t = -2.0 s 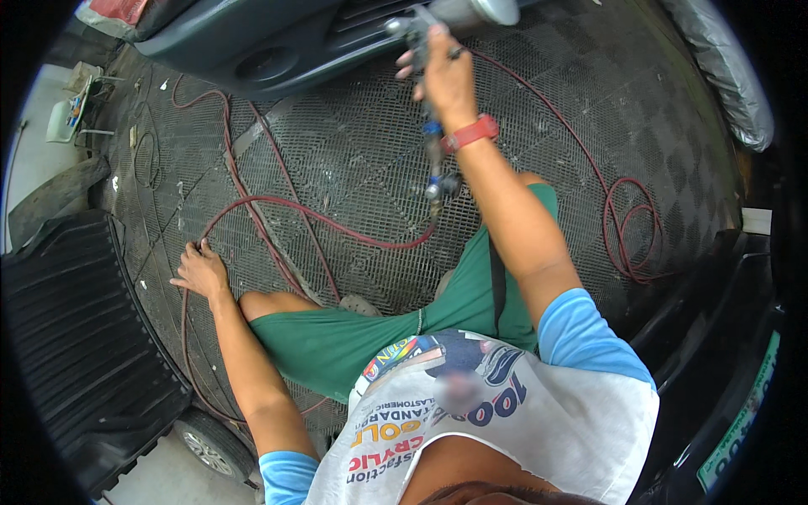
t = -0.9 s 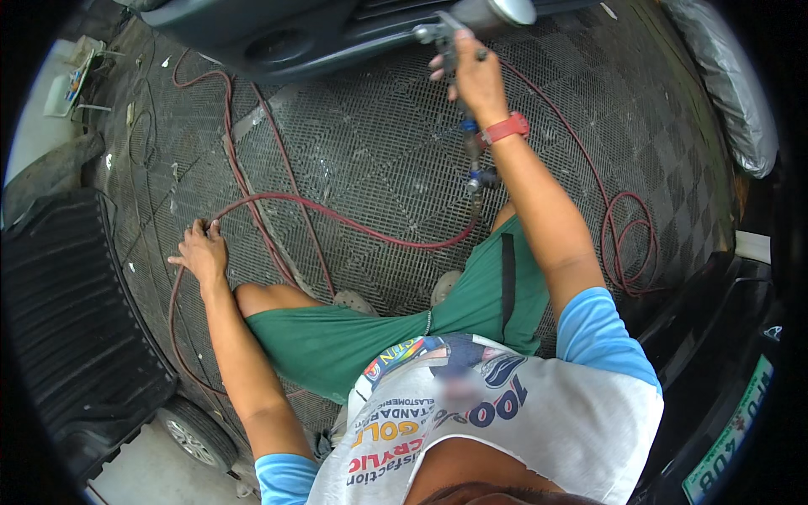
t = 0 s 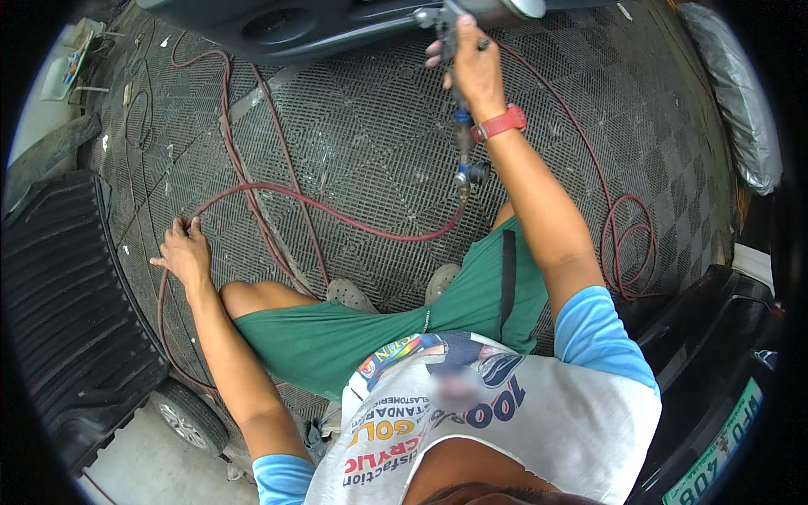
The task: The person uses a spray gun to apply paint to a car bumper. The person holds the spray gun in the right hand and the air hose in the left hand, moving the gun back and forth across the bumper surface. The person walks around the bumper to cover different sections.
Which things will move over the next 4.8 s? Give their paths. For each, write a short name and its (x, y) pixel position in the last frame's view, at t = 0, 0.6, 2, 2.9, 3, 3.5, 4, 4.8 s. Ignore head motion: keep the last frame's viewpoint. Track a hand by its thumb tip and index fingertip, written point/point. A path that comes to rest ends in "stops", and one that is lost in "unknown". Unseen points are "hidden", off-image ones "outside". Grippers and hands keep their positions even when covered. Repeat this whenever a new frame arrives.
silver paint spray gun with cup: (457, 25) (590, 59) (353, 84) (403, 81) (404, 83) (292, 73) (451, 35) (660, 1)
red air hose: (278, 189) (288, 169) (206, 166) (228, 144) (226, 140) (230, 151) (246, 147) (279, 144)
left hand: (193, 221)/(181, 221) (199, 229)/(186, 230) (173, 206)/(163, 209) (184, 193)/(172, 196) (183, 193)/(172, 196) (184, 194)/(175, 197) (190, 189)/(180, 191) (208, 186)/(200, 188)
right hand: (468, 16)/(441, 28) (593, 50)/(572, 49) (337, 99)/(339, 86) (379, 91)/(376, 76) (382, 92)/(381, 72) (287, 90)/(284, 81) (450, 49)/(426, 39) (674, 0)/outside

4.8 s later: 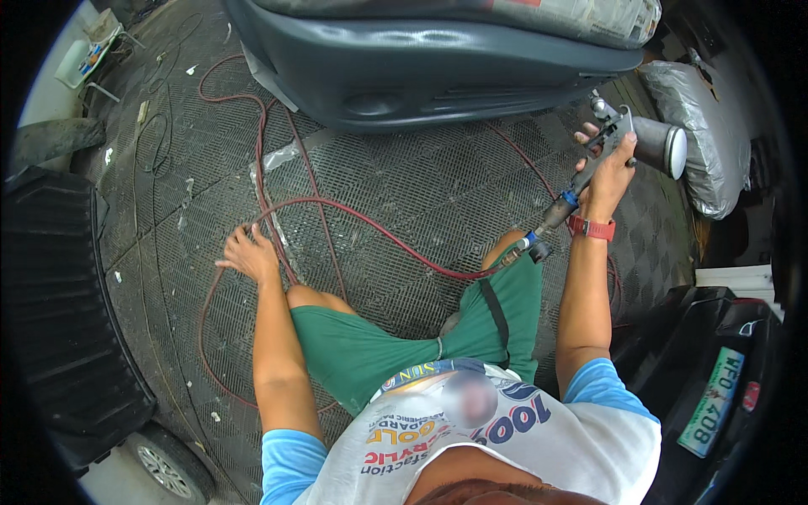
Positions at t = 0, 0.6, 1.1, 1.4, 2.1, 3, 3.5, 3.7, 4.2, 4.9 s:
silver paint spray gun with cup: (621, 131) (340, 27) (326, 47) (205, 6) (240, 78) (193, 16) (236, 113) (200, 57) (237, 107) (217, 83)
red air hose: (326, 202) (216, 328) (162, 366) (112, 312) (101, 221) (157, 147) (208, 117) (206, 114) (221, 134) (208, 116)
left hand: (254, 228)/(243, 228) (167, 407)/(164, 415) (152, 463)/(163, 473) (90, 415)/(103, 432) (36, 234)/(37, 250) (112, 136)/(106, 141) (177, 101)/(173, 100) (180, 100)/(175, 99) (193, 113)/(190, 110) (180, 101)/(176, 98)
right hand: (629, 132)/(599, 120) (343, 24)/(326, 51) (299, 40)/(305, 65) (192, 2)/(209, 11) (229, 51)/(264, 84) (176, 19)/(208, 16) (220, 117)/(252, 109) (186, 64)/(213, 51) (219, 114)/(251, 107) (203, 89)/(229, 76)

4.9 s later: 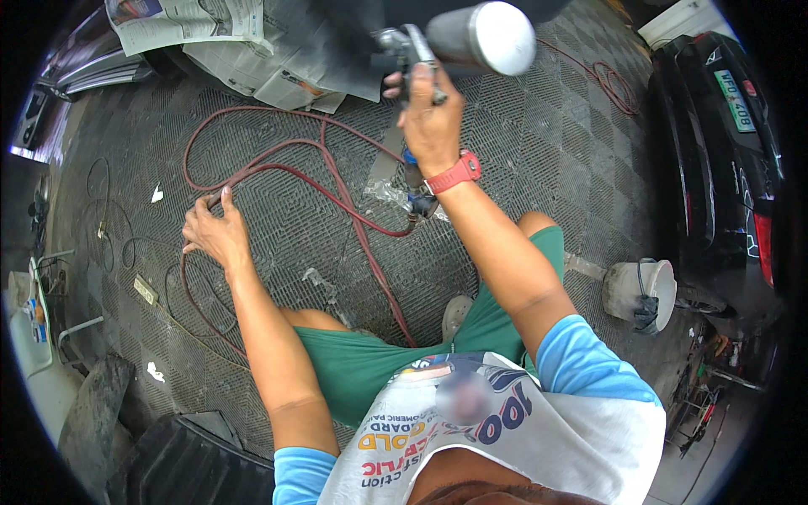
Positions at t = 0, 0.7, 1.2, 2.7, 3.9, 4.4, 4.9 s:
silver paint spray gun with cup: (424, 53) (553, 101) (435, 85) (523, 123) (313, 115) (243, 62) (235, 67)
red air hose: (293, 172) (308, 170) (286, 187) (274, 161) (183, 259) (195, 255) (283, 224)
left hand: (230, 191)/(212, 199) (240, 191)/(223, 196) (229, 196)/(211, 201) (188, 222)/(174, 234) (316, 158)/(314, 137) (228, 60)/(258, 53) (202, 42)/(237, 27)
right hand: (420, 65)/(417, 45) (557, 102)/(531, 99) (441, 93)/(420, 95) (530, 117)/(512, 116) (275, 165)/(317, 119) (548, 222)/(566, 184) (551, 217)/(565, 194)

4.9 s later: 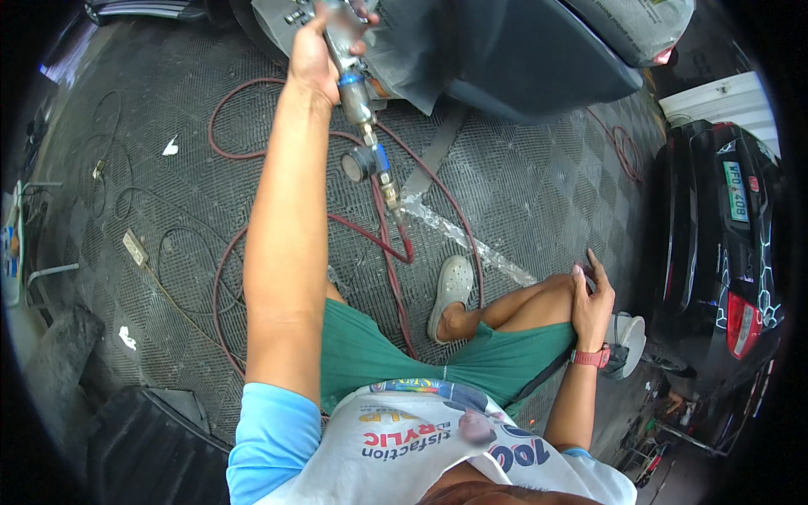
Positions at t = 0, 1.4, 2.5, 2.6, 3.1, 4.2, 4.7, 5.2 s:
silver paint spray gun with cup: (342, 44) outside (667, 151) (671, 158) (583, 93) (537, 175) (528, 156) (596, 152)
red air hose: (347, 223) (387, 251) (346, 262) (346, 261) (307, 243) (333, 238) (346, 265) (400, 235)
left hand: (318, 2)/(360, 4) outside (323, 259)/(311, 246) (318, 257)/(305, 243) (238, 241)/(205, 234) (247, 281)/(224, 294) (269, 281)/(246, 288) (329, 244)/(310, 241)
right hand: (578, 269)/(590, 253) (535, 283)/(569, 243) (675, 153)/(645, 134) (679, 161)/(649, 141) (593, 104)/(560, 69) (543, 178)/(520, 167) (534, 161)/(509, 153) (606, 161)/(585, 142)

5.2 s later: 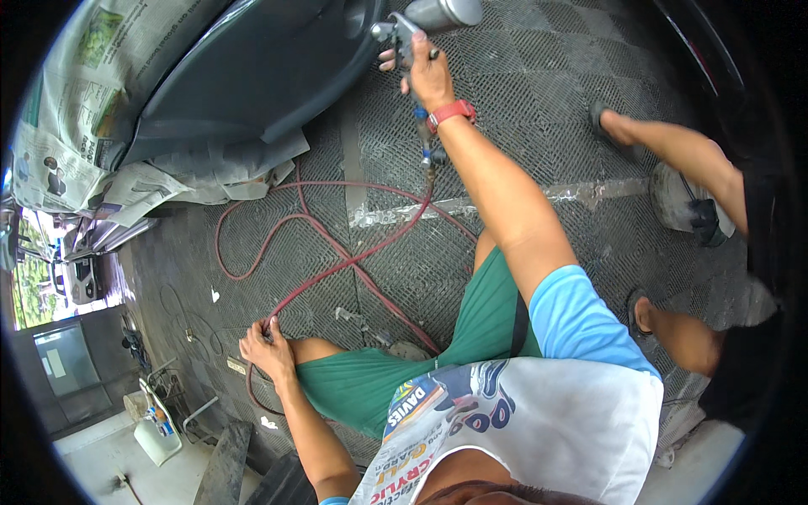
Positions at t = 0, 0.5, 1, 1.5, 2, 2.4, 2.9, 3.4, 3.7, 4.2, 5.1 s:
silver paint spray gun with cup: (409, 33) (444, 10) (365, 66) outside outside hidden outside outside outside outside (433, 64)
red air hose: (335, 269) (336, 249) (348, 284) (352, 254) (358, 287) (394, 304) (488, 187) (471, 227) (497, 202) (513, 166) (513, 197)
left hand: (272, 320)/(264, 324) (272, 315)/(267, 320) (272, 318)/(264, 320) (277, 296)/(271, 300) (264, 356)/(264, 369) (261, 373)/(269, 393) (387, 298)/(380, 323) (437, 266)/(433, 304) (481, 244)/(454, 278) (563, 190)/(507, 241) (560, 182)/(496, 227)
right hand: (419, 30)/(394, 36) outside (376, 67)/(345, 69) outside unknown

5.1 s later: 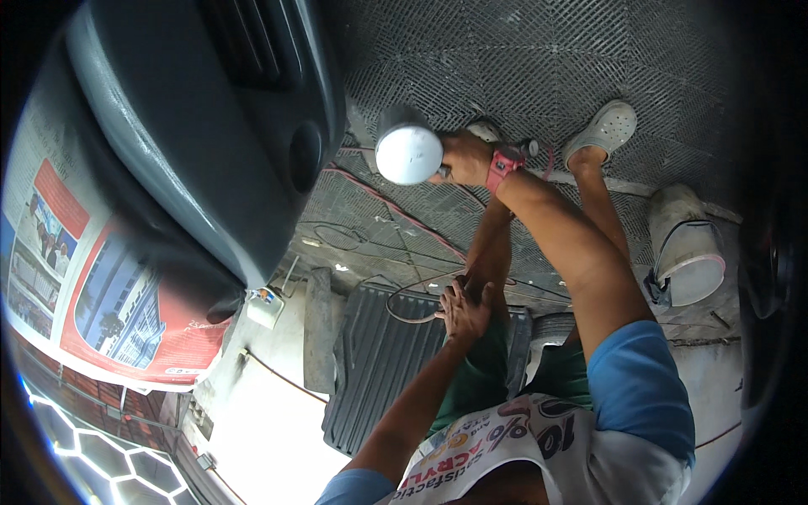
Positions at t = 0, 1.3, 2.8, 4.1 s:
silver paint spray gun with cup: (414, 154) (396, 222) hidden hidden
red air hose: (467, 269) (459, 258) (501, 47) outside
left hand: (492, 285)/(454, 278) (496, 284)/(461, 273) (456, 106)/(481, 145) outside/(621, 7)
right hand: (423, 181)/(421, 157) (417, 233)/(397, 215) unknown

